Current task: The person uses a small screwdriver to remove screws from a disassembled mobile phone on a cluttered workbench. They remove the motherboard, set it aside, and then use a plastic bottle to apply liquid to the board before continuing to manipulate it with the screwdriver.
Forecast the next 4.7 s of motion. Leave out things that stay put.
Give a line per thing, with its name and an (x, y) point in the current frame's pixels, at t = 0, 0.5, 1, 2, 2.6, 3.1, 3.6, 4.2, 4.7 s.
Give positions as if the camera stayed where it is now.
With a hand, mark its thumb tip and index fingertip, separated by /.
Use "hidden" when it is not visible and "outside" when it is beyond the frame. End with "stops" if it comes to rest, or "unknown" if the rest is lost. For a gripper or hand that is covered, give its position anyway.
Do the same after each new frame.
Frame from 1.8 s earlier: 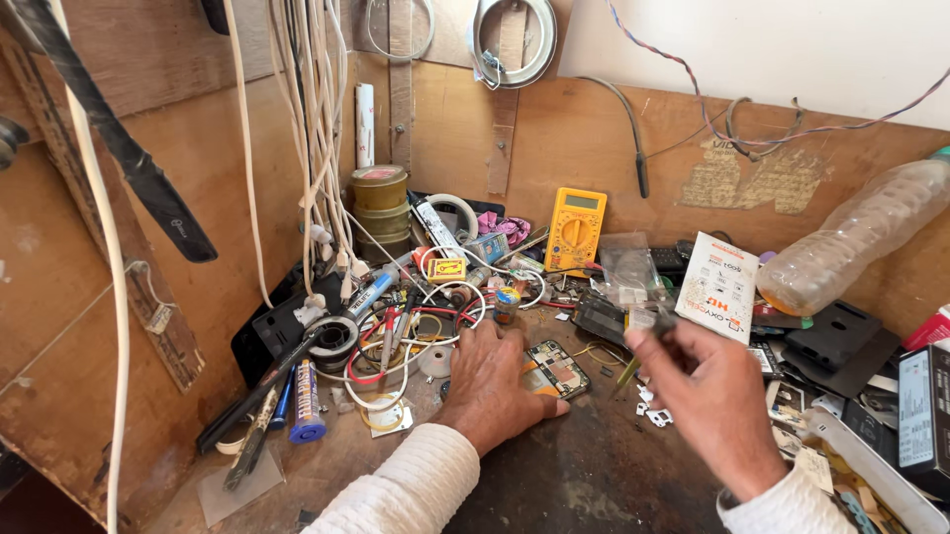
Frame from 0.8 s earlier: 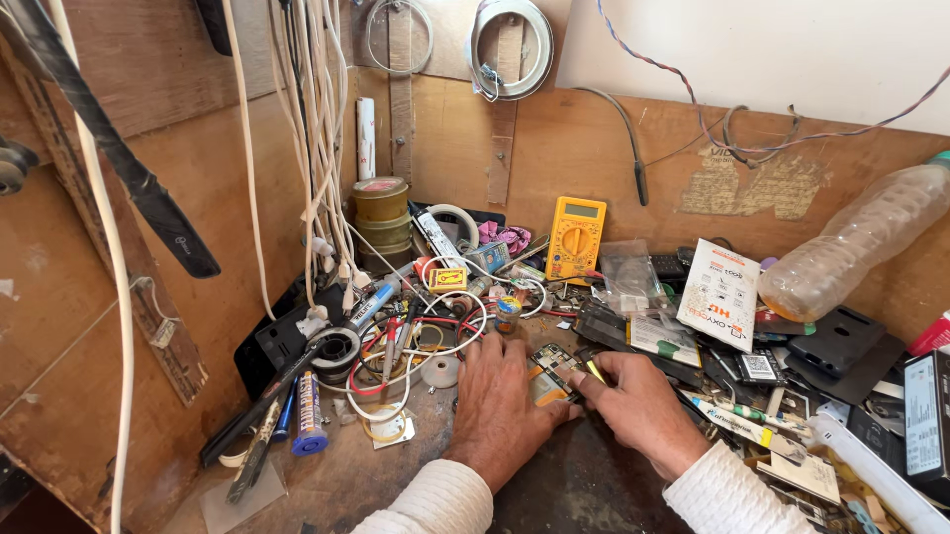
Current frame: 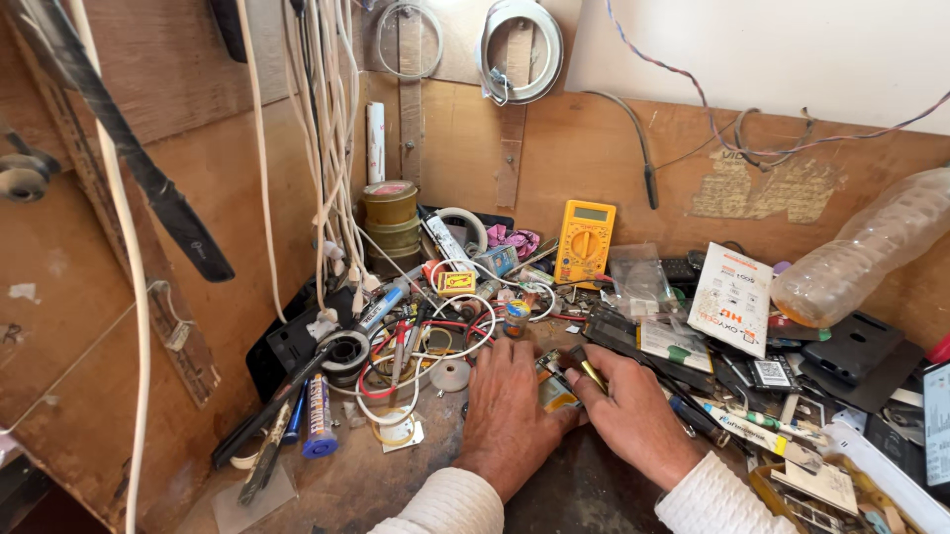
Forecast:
small yellow-green screwdriver: (592, 374) (622, 345) (651, 371) (609, 402) (572, 381) (579, 377) (663, 372) (671, 374) (688, 392)
phone motherboard: (554, 365) (554, 365) (554, 365) (554, 365) (554, 365) (574, 357) (570, 359) (570, 359) (587, 384)
left hand: (572, 415)/(534, 355) (582, 419)/(535, 349) (586, 412)/(534, 351) (578, 406)/(534, 352) (577, 406)/(539, 361) (578, 406)/(534, 343) (578, 407)/(534, 345) (574, 383)/(540, 327) (581, 363)/(550, 323)
right hand: (570, 373)/(567, 356) (623, 323)/(601, 343) (637, 367)/(634, 368) (592, 395)/(593, 379) (586, 408)/(588, 390) (597, 402)/(595, 375) (665, 380)/(671, 366) (684, 398)/(693, 383) (677, 402)/(689, 377)

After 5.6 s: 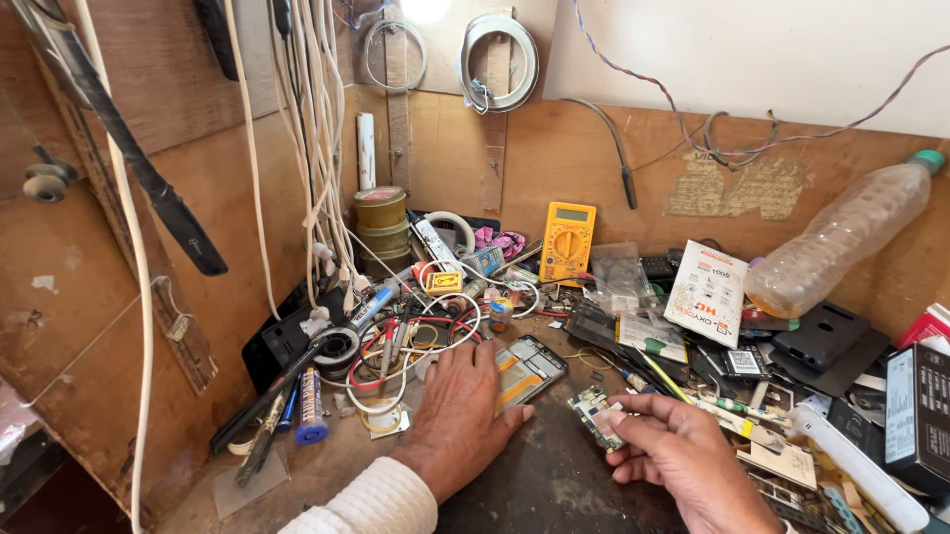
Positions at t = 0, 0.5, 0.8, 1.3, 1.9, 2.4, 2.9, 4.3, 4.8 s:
phone motherboard: (598, 417) (592, 429) (590, 429) (589, 429) (590, 428) (591, 427) (588, 427) stops
opened phone body with orange strips: (514, 377) (512, 376) (513, 375) (514, 370) (511, 386) (515, 398) (517, 396) (589, 320) (598, 324)
left hand: (524, 415)/(493, 351) (524, 410)/(492, 338) (524, 412)/(488, 334) (519, 408)/(490, 338) (527, 419)/(467, 359) (539, 436)/(486, 365) (532, 401)/(503, 358) (576, 311)/(564, 309) (583, 319)/(568, 318)
right hand: (616, 414)/(612, 416) (605, 422)/(603, 422) (602, 422)/(601, 421) stops

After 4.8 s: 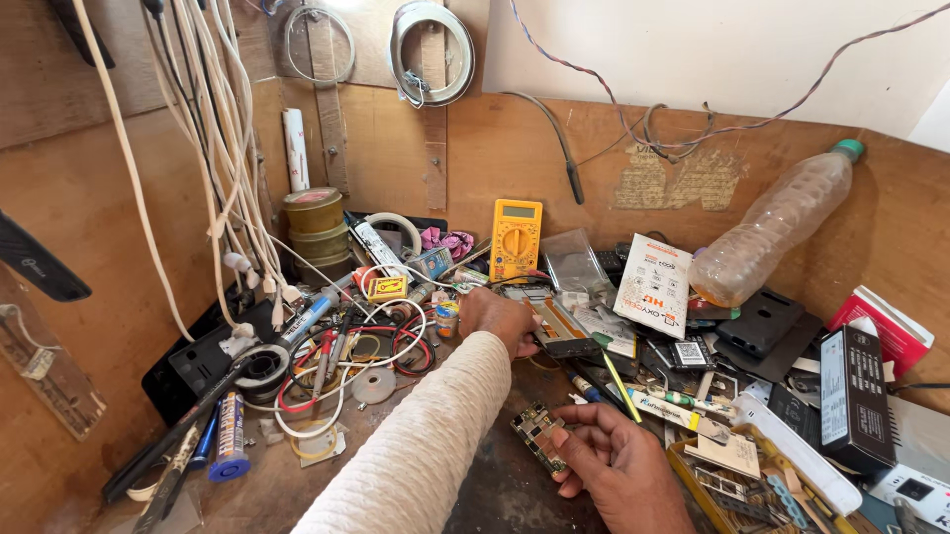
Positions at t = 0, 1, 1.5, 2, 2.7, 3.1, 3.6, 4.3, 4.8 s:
phone motherboard: (542, 436) (530, 399) (512, 410) (513, 409) (511, 399) (510, 390) (507, 400) (499, 390) (488, 386)
left hand: (538, 317)/(524, 317) (507, 389)/(507, 375) (485, 399)/(488, 374) (480, 400)/(486, 369) (475, 397)/(482, 368) (482, 401)/(492, 369) (496, 399)/(503, 375) (487, 402)/(496, 369) (470, 383)/(476, 366)
right hand: (554, 426)/(557, 421) (543, 423)/(547, 386) (527, 440)/(537, 394) (553, 424)/(552, 389) (540, 421)/(538, 382) (544, 398)/(538, 372) (543, 388)/(532, 370) (618, 364)/(608, 361) (670, 373)/(677, 375)

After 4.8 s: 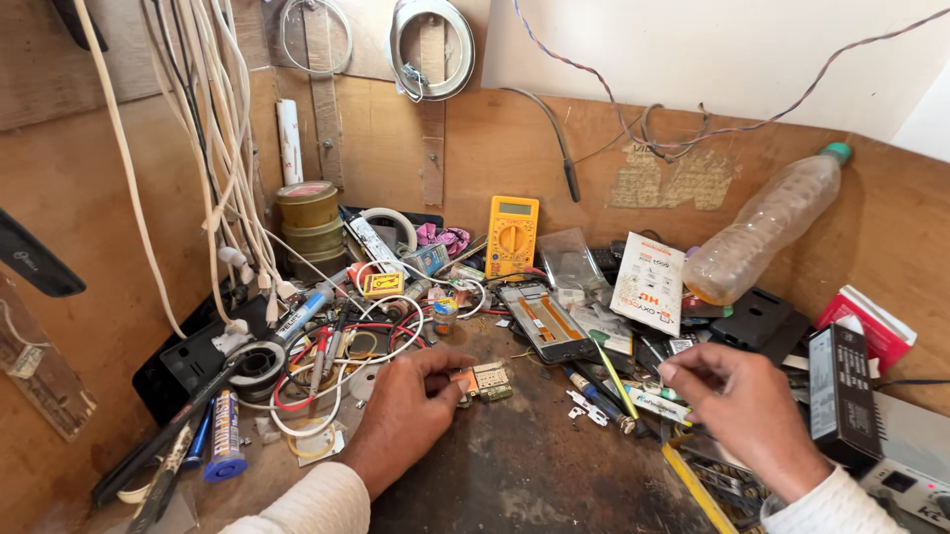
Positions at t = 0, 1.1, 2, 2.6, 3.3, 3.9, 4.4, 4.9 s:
worn cleaning toothbrush: hidden hidden (713, 367) (515, 395) (516, 405) (521, 405) (533, 396) (535, 399)
left hand: (465, 380)/(471, 362) (472, 407)/(465, 377) (479, 412)/(465, 375) (474, 423)/(488, 359) (470, 419)/(469, 333) (472, 417)/(472, 341) (474, 414)/(470, 350) (467, 419)/(472, 360)
right hand: (662, 369)/(668, 371) (660, 397)/(681, 392) (716, 368)/(707, 366) (537, 432)/(517, 387) (533, 436)/(506, 391) (539, 434)/(514, 392) (556, 422)/(541, 400) (546, 419)/(535, 389)

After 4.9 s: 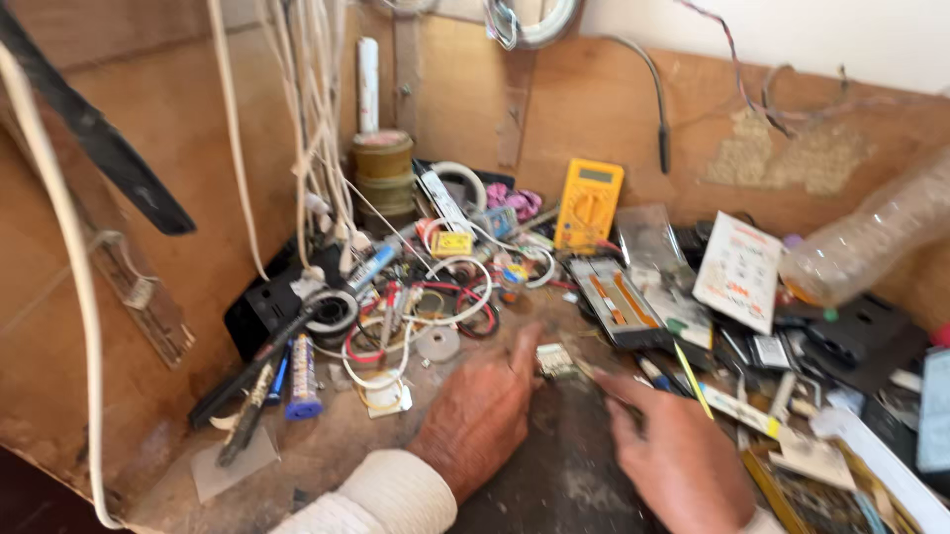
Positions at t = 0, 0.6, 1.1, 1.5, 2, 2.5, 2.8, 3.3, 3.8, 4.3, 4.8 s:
phone motherboard: (554, 360) (548, 363) (549, 361) (555, 350) (536, 353) (532, 351) (533, 353) stops
worn cleaning toothbrush: (592, 375) (561, 372) (602, 371) (601, 389) (597, 392) (599, 392) (601, 392) (602, 391) (607, 391) (556, 365) (594, 361)
left hand: (520, 386)/(531, 329) (514, 382)/(520, 357) (537, 377)/(531, 342) (565, 353)/(541, 325) (563, 348)/(537, 320) (525, 346)/(524, 329) (528, 348)/(535, 336) (528, 346)/(528, 336) (526, 343)/(518, 332) (529, 345)/(532, 337) (525, 346)/(519, 336)
right hand: (602, 398)/(592, 365) (575, 390)/(557, 355) (609, 391)/(613, 358) (620, 428)/(608, 390) (615, 440)/(605, 397) (617, 435)/(607, 393) (614, 431)/(609, 393) (618, 432)/(612, 391) (625, 425)/(614, 389) (567, 401)/(561, 358) (596, 377)/(601, 344)

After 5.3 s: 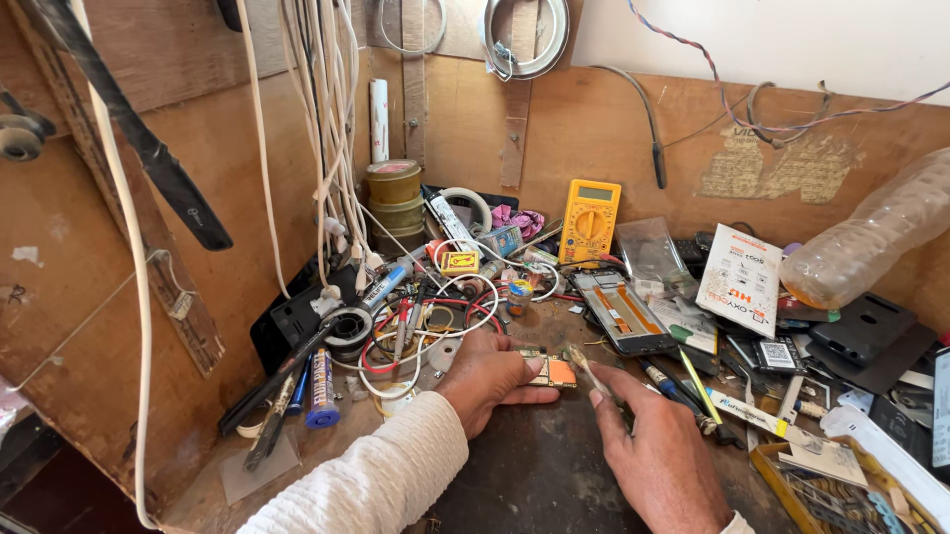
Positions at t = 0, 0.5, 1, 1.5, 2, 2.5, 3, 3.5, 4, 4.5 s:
worn cleaning toothbrush: (589, 374) (567, 390) (541, 387) (583, 375) (589, 379) (545, 382) (618, 362) (617, 367) (619, 366) (602, 370)
left hand: (540, 360)/(540, 356) (534, 361)/(545, 350) (528, 354)/(539, 350) (520, 363)/(527, 349) (517, 351)/(527, 343) (515, 353)/(533, 344) (526, 341)/(529, 352) (527, 334)/(526, 355) (548, 366)/(539, 353) (539, 369)/(541, 355)
right hand: (595, 397)/(599, 371) (578, 426)/(561, 373) (566, 431)/(549, 379) (590, 413)/(582, 371) (594, 403)/(593, 358) (557, 423)/(545, 373) (620, 381)/(637, 371) (617, 389)/(632, 392) (619, 389)/(632, 388) (606, 390)/(609, 345)

